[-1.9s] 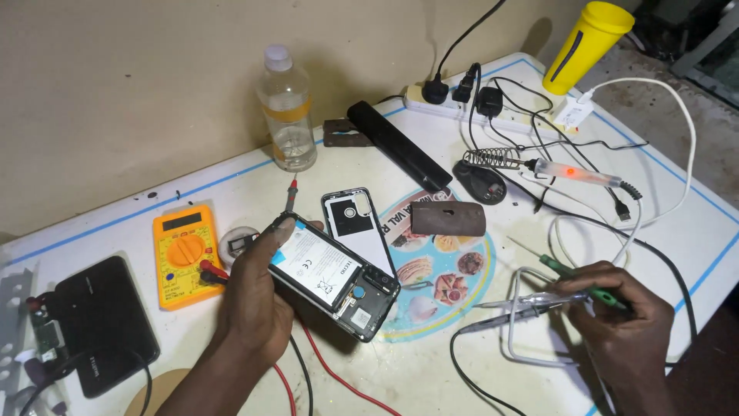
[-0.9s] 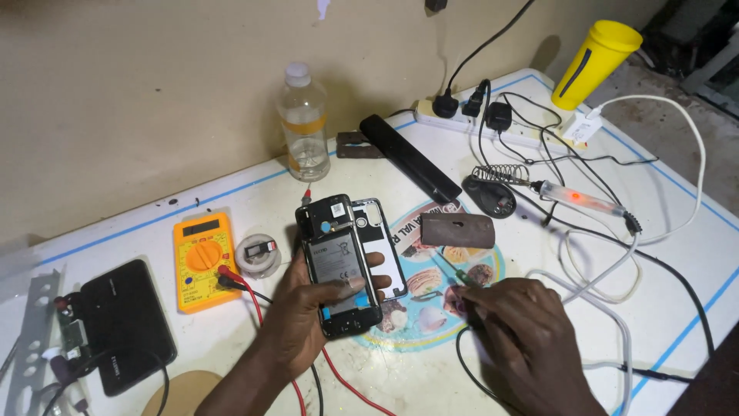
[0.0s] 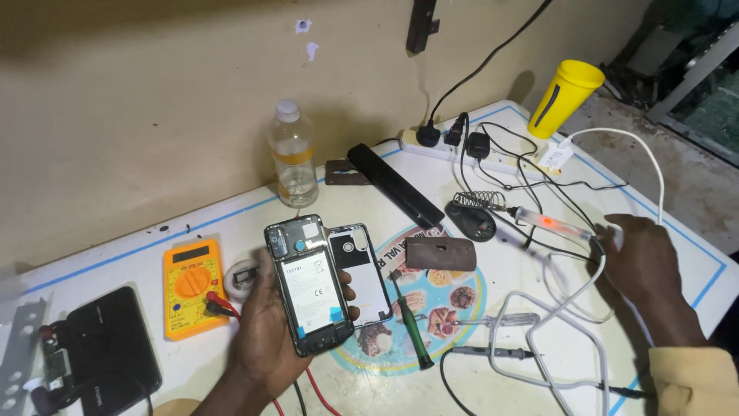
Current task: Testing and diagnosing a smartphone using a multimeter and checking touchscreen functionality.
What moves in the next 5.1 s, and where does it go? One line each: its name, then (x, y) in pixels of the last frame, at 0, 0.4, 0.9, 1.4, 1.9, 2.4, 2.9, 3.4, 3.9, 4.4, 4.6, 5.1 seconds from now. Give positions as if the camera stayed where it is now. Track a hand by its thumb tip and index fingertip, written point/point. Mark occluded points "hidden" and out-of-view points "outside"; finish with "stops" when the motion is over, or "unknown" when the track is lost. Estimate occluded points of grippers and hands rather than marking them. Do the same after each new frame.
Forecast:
white USB cable: (661, 179) (661, 179) (589, 127) (631, 134) (582, 143) (608, 192) (606, 203) stops
black charging cable: (577, 210) (579, 182) (600, 183) (584, 181) (627, 188) (605, 177) (589, 167) (580, 161) (577, 161) (582, 159) (571, 151) (573, 160)
right hand: (601, 230)/(605, 219) (603, 203)/(604, 189) (597, 111)/(592, 120) (565, 146)/(559, 139) (624, 131)/(586, 129) (577, 150)/(568, 139) (582, 148)/(576, 147) (577, 147)/(565, 143) (570, 138)/(565, 143) (575, 150)/(572, 140) (575, 145)/(567, 139) (578, 143)/(560, 137)

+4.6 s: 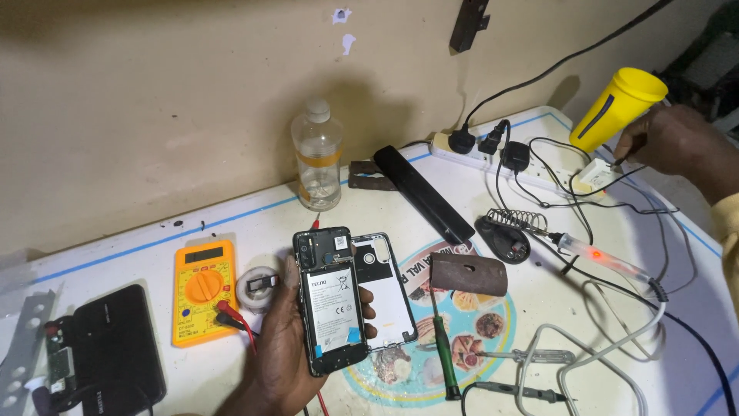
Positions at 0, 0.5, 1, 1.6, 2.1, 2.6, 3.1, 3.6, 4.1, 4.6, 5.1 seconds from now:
Tecno smartphone: (330, 299) (330, 299) (333, 298) (329, 300) (331, 300) (340, 279) (344, 284) (316, 262) (305, 258) (304, 282) (315, 285)
phone back cover: (385, 290) (385, 290) (385, 290) (385, 290) (385, 290) (385, 290) (385, 290) (385, 290) (385, 290) (385, 290) (389, 271)
black charging cable: (633, 173) (631, 183) (659, 168) (641, 175) (709, 247) (674, 287) (558, 271) (558, 259) (566, 269) (560, 261) (560, 261)
left hand: (285, 261)/(357, 265) (283, 258)/(358, 266) (289, 262)/(361, 267) (287, 270)/(354, 270) (291, 265)/(369, 264) (339, 288)/(343, 242) (340, 291)/(357, 255) (327, 287)/(313, 233) (324, 291)/(301, 227) (315, 276)/(315, 245) (293, 261)/(291, 249)
right hand: (628, 163)/(619, 155) (631, 161)/(611, 152) (664, 224)/(658, 213) (560, 270)/(568, 270) (460, 367)/(433, 326) outside (375, 367)/(381, 351) (454, 322)/(455, 300) (361, 397)/(356, 386) (397, 299)/(415, 308) (419, 286)/(418, 290)

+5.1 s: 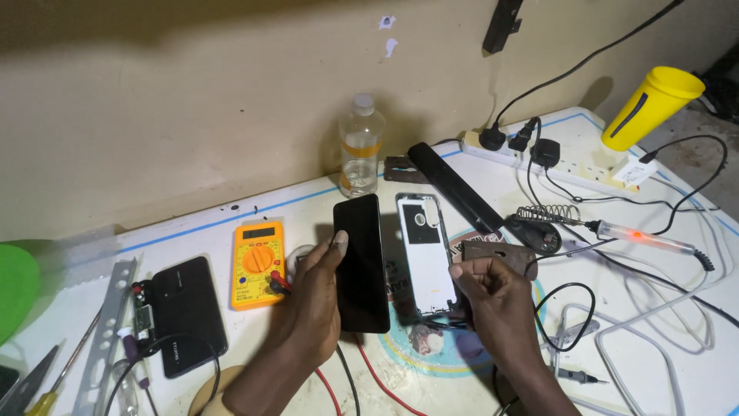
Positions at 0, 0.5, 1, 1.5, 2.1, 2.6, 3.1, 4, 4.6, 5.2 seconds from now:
Tecno smartphone: (361, 263) (353, 249) (374, 269) (376, 281) (387, 282) (383, 285) (384, 296) (405, 319) (428, 318) (452, 307)
phone back cover: (427, 255) (428, 251) (402, 281) (396, 292) (393, 288) (386, 288) (387, 297) (409, 319) (434, 319) (462, 301)
left hand: (345, 239)/(338, 233) (340, 223)/(347, 221) (373, 243)/(375, 223) (374, 252)/(364, 222) (385, 255)/(375, 217) (395, 255)/(382, 226) (385, 262)/(387, 282) (443, 336)/(436, 284) (446, 347)/(451, 307) (440, 319)/(443, 314)
right hand: (456, 269)/(454, 274) (433, 294)/(436, 277) (390, 317)/(398, 308) (383, 324)/(390, 322) (392, 319)/(399, 316) (392, 310)/(397, 329) (400, 306)/(397, 334) (442, 285)/(448, 301) (466, 282)/(461, 285) (485, 291)/(473, 280)

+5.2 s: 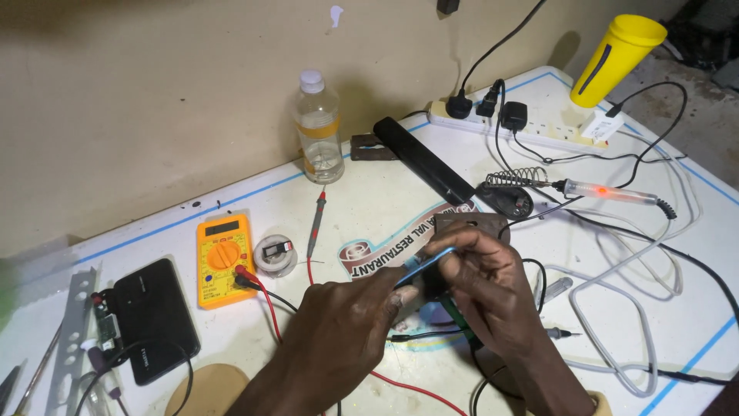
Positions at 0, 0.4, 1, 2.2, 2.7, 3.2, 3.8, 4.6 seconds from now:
Tecno smartphone: (413, 281) (427, 283) (397, 281) (330, 230) (322, 240) (324, 260) (312, 263) (340, 286)
phone back cover: (418, 274) (429, 279) (397, 276) hidden hidden hidden hidden hidden
left hand: (402, 295)/(406, 289) (398, 302)/(416, 269) (383, 285)/(400, 266) (371, 267)/(344, 223) (367, 272)/(362, 235) (360, 278)/(342, 256) (334, 260)/(323, 241) (351, 265)/(347, 238)
right hand: (445, 262)/(433, 252) (424, 286)/(427, 272) (409, 280)/(407, 267) (379, 285)/(392, 302) (377, 295)/(390, 303) (372, 299)/(382, 304) (363, 304)/(361, 275) (372, 293)/(378, 282)

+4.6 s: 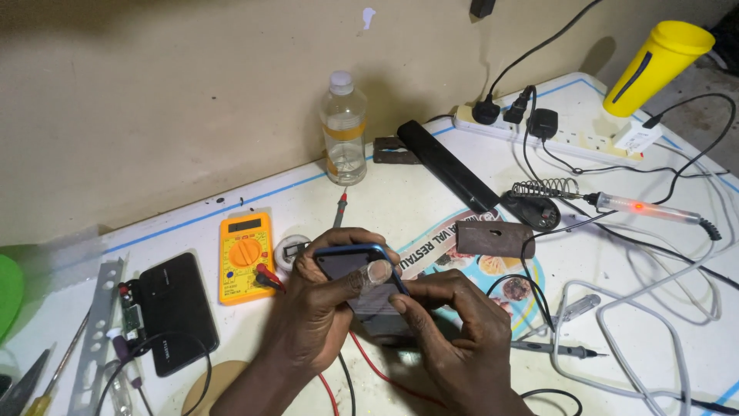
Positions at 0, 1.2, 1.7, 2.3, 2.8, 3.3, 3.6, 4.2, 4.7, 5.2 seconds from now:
Tecno smartphone: (367, 291) (346, 248) (338, 255) (362, 282) (368, 291) (370, 290) (349, 259) (346, 252) (335, 221) (338, 235)
black charging cable: (588, 220) (588, 220) (567, 226) (555, 232) (549, 231) (568, 227) (590, 221) (596, 223) (598, 221) (592, 219)
brown rectangular block: (495, 238) (495, 238) (495, 238) (495, 238) (495, 238) (495, 238) (495, 238) (495, 238) (495, 238) (476, 234)
left hand: (381, 270)/(376, 243) (296, 203)/(369, 203) (323, 226)/(358, 225) (360, 253)/(392, 262) (367, 266)/(379, 264) (380, 265)/(408, 275) (388, 259)/(374, 233) (387, 262)/(365, 225) (348, 238)/(319, 195) (350, 249)/(323, 213)
right hand: (400, 300)/(406, 288) (457, 297)/(452, 293) (429, 287)/(421, 265) (403, 321)/(393, 311) (398, 329)/(389, 319) (377, 354)/(376, 329) (394, 304)/(398, 276) (399, 303)/(406, 327) (575, 238)/(517, 206) (480, 258)/(483, 215)

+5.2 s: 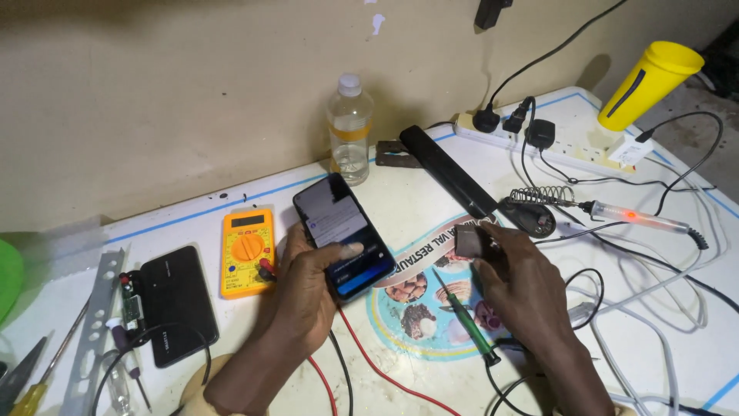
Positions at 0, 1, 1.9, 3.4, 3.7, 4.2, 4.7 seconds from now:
Tecno smartphone: (343, 237) (397, 270) (375, 247) (365, 230) (376, 221) (392, 228) (394, 231)
black charging cable: (589, 230) (570, 236) (547, 237) (550, 235) (554, 231) (553, 232) (551, 237)
brown rectangular block: (476, 240) (480, 278) (487, 266) stops
left hand: (356, 250)/(329, 215) (410, 291)/(395, 247) (381, 250)/(386, 237) (372, 249)/(355, 208) (408, 299)/(374, 215) (417, 307)/(360, 188) (414, 309)/(360, 194)
right hand: (479, 264)/(484, 222) (494, 260)/(468, 234) (421, 297)/(425, 282) (407, 302)/(418, 290) (445, 286)/(441, 291) (463, 273)/(456, 291) (450, 281)/(442, 268)

